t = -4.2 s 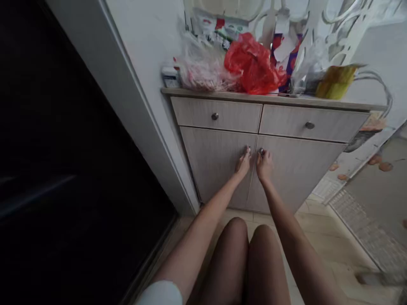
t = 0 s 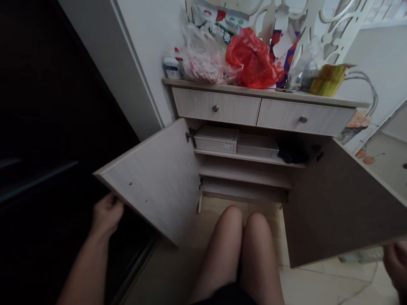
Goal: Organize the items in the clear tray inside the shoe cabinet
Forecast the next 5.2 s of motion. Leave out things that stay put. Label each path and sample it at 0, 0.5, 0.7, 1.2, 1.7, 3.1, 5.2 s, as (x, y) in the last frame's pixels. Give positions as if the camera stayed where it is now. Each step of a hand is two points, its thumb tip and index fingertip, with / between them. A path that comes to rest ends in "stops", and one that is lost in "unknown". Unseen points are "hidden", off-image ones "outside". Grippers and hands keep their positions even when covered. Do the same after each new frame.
light wood cabinet door: (159, 182) (153, 172) stops
clear plastic tray: (258, 146) (258, 146) (259, 145) (259, 149) (250, 200) stops
dark plaid folded umbrella: hidden hidden hidden hidden hidden (275, 148) (247, 190)
left hand: (125, 187)/(121, 192) (222, 156)/(221, 150) (245, 148)/(247, 146) (241, 156)/(241, 158) (226, 209)/(228, 213) (221, 200)/(224, 194) (221, 200)/(222, 192)

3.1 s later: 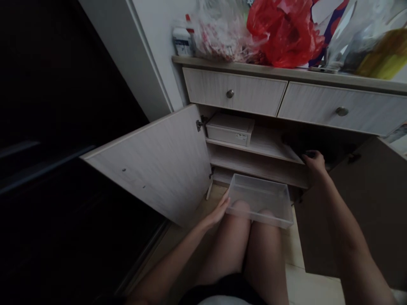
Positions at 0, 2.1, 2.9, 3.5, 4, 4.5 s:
dark plaid folded umbrella: (295, 145) (259, 189) stops
dark plaid folded umbrella: hidden hidden (321, 147) (318, 144) (320, 148) (278, 181)

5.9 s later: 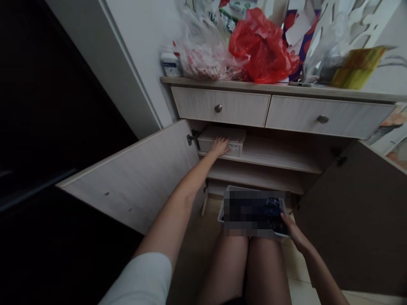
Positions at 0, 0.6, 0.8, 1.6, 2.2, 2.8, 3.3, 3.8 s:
clear plastic tray: (253, 213) (255, 211) (257, 212) (287, 179) (272, 187) hidden hidden hidden
white plastic storage box: (222, 141) (240, 148) (236, 151) (219, 163) (231, 172) (252, 160) (256, 148) (256, 144)
dark plaid folded umbrella: (255, 200) (255, 200) (261, 194) (290, 170) (278, 175) hidden hidden hidden
navy folded umbrella: (254, 209) (254, 209) (254, 209) (288, 179) (277, 185) hidden hidden hidden
dark plaid folded umbrella: (256, 224) (256, 224) (256, 224) (283, 188) (277, 196) hidden hidden hidden
left hand: (230, 148)/(231, 140) (238, 140)/(232, 135) unknown
right hand: (281, 212)/(274, 207) (284, 211)/(275, 208) (284, 212)/(276, 208) (312, 191)/(308, 187) (293, 184)/(286, 182) unknown

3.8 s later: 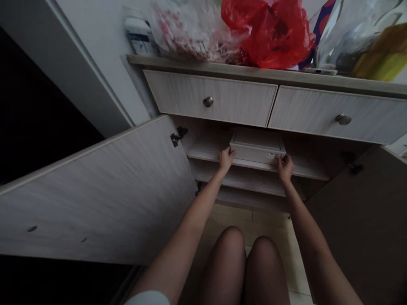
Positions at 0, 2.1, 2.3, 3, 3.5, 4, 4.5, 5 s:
light wood cabinet door: (105, 199) (141, 202) (167, 196) (214, 172) (216, 166) (216, 165) (213, 172) (213, 172)
light wood cabinet door: (366, 229) (367, 231) (344, 217) (309, 184) (312, 178) (313, 179) (317, 188) (317, 188)
left hand: (235, 151)/(234, 151) (77, 253)/(101, 238) (139, 242)/(143, 228) (248, 175)/(249, 172) (253, 164)/(254, 161) (253, 160)/(254, 158) (244, 194)/(239, 169) (236, 191)/(241, 177)
right hand: (278, 154)/(280, 158) outside (380, 291)/(381, 279) (274, 176)/(272, 177) (269, 161)/(267, 163) (268, 157)/(266, 160) (275, 199)/(281, 175) (277, 207)/(278, 180)

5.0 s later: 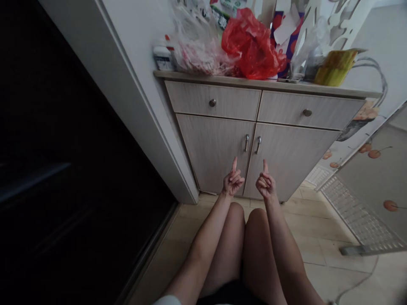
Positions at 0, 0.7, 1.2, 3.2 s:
light wood cabinet door: (216, 155) (216, 155) (210, 159) (140, 174)
light wood cabinet door: (289, 161) (290, 161) (296, 167) (329, 195)
left hand: (234, 168)/(237, 158) (247, 146)/(248, 146) (231, 167)/(232, 168) (242, 139)/(243, 131)
right hand: (262, 175)/(264, 159) (257, 144)/(255, 147) (275, 174)/(274, 175) (269, 135)/(269, 134)

